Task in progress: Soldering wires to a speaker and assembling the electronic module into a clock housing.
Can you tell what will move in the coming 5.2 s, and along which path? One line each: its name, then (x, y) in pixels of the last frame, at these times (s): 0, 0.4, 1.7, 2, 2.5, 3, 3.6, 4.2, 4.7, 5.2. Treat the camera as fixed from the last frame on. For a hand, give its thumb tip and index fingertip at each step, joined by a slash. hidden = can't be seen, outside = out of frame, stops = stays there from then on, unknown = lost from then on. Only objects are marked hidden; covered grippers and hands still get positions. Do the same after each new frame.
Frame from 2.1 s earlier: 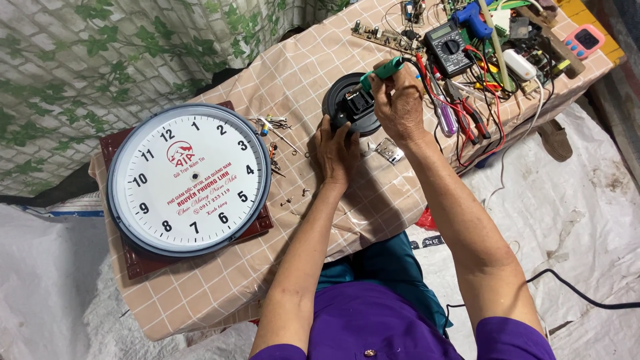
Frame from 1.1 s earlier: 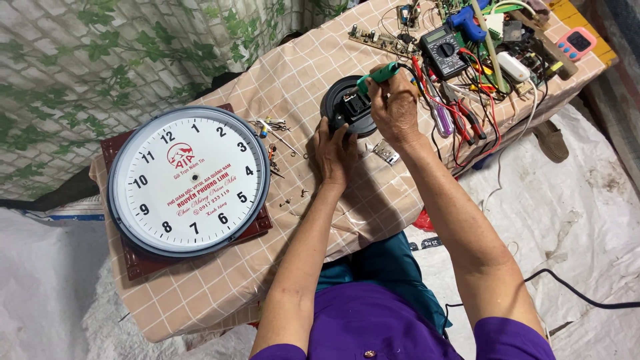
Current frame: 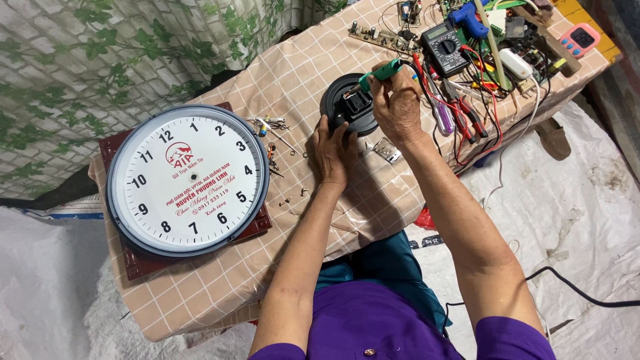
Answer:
green soldering iron: (377, 75) (372, 78) (376, 78) (387, 84) (388, 95) (402, 102) (419, 115) (409, 115) stops
right hand: (373, 78)/(374, 75) (366, 80)/(369, 73) (369, 79)/(373, 71) (381, 84)/(382, 77) (381, 95)/(381, 89) (398, 102)/(400, 95) (415, 115)/(416, 110) (404, 115)/(407, 107) stops

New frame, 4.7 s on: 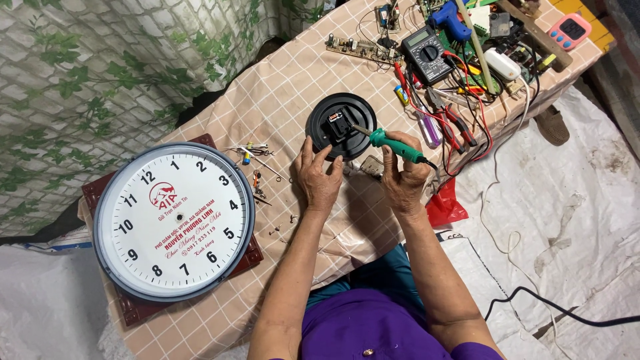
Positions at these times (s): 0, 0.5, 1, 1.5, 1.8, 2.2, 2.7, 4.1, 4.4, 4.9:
green soldering iron: (390, 143) (388, 142) (387, 141) (383, 137) (390, 137) (378, 140) (372, 144) (368, 130) stops
right hand: (385, 142)/(387, 137) (383, 142)/(385, 137) (383, 141)/(384, 136) (376, 135)/(377, 133) (384, 136)/(385, 134) (373, 139)/(373, 136) (366, 144)/(367, 140) (363, 131)/(364, 126) stops

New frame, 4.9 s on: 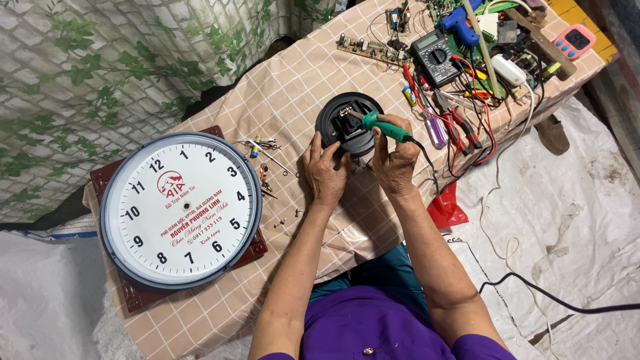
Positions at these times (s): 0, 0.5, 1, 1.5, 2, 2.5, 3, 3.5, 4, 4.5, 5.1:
green soldering iron: (380, 125) (382, 128) (406, 137) (421, 148) (424, 149) (434, 150) (421, 144) (392, 133) stops
left hand: (348, 155)/(339, 144) (348, 155)/(339, 143) (346, 155)/(335, 136) (360, 137)/(352, 121) (355, 133)/(352, 126) (368, 132)/(353, 101) (360, 135)/(351, 104) (354, 132)/(339, 105) stops
right hand: (375, 125)/(377, 119) (376, 128)/(377, 123) (404, 138)/(406, 131) (420, 150)/(426, 140) (423, 152)/(428, 141) (432, 150)/(438, 142) (419, 146)/(424, 137) (386, 134)/(389, 130) stops

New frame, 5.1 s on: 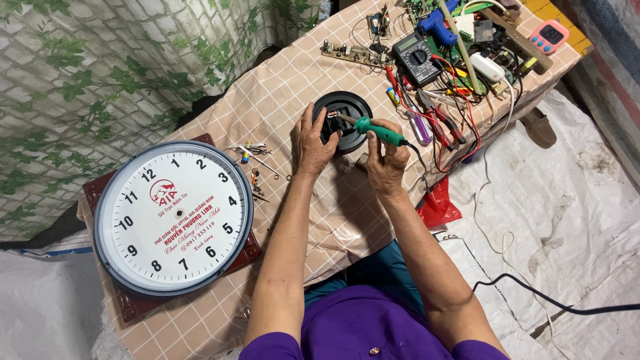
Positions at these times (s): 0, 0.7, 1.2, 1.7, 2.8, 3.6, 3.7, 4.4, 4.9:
green soldering iron: (373, 129) (368, 129) (368, 129) (371, 129) (490, 54) (486, 21) (487, 20) (485, 36) (485, 36)
small black square clock movement: (335, 123) (335, 123) (336, 124) (336, 124) (342, 113) (345, 111) (345, 110) (342, 115) (342, 117)
right hand: (369, 129)/(370, 125) (365, 129)/(365, 124) (365, 129)/(365, 124) (368, 129)/(369, 123) (509, 57)/(501, 65) (507, 29)/(491, 32) (510, 29)/(490, 31) (458, 60)/(460, 50) (374, 144)/(375, 135)

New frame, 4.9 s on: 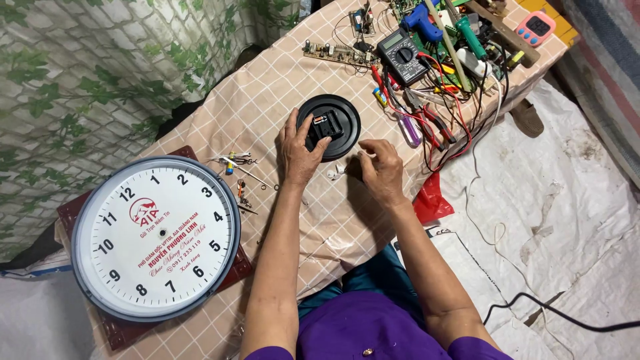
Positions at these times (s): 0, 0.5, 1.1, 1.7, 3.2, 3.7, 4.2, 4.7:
small black square clock movement: (325, 126) (325, 127) (323, 128) (316, 185) (320, 192) (305, 190) (307, 191) (311, 193)
left hand: (331, 139)/(312, 115) (331, 142)/(312, 117) (330, 142)/(308, 117) (323, 199)/(300, 176) (328, 207)/(305, 185) (318, 203)/(288, 187) (318, 204)/(290, 189) (320, 206)/(294, 188)
right hand: (360, 152)/(360, 143) (359, 158)/(359, 149) (342, 182)/(340, 171) (336, 185)/(336, 182) (350, 178)/(356, 174) (351, 175)/(360, 170) (351, 171)/(349, 168) (344, 177)/(340, 175)

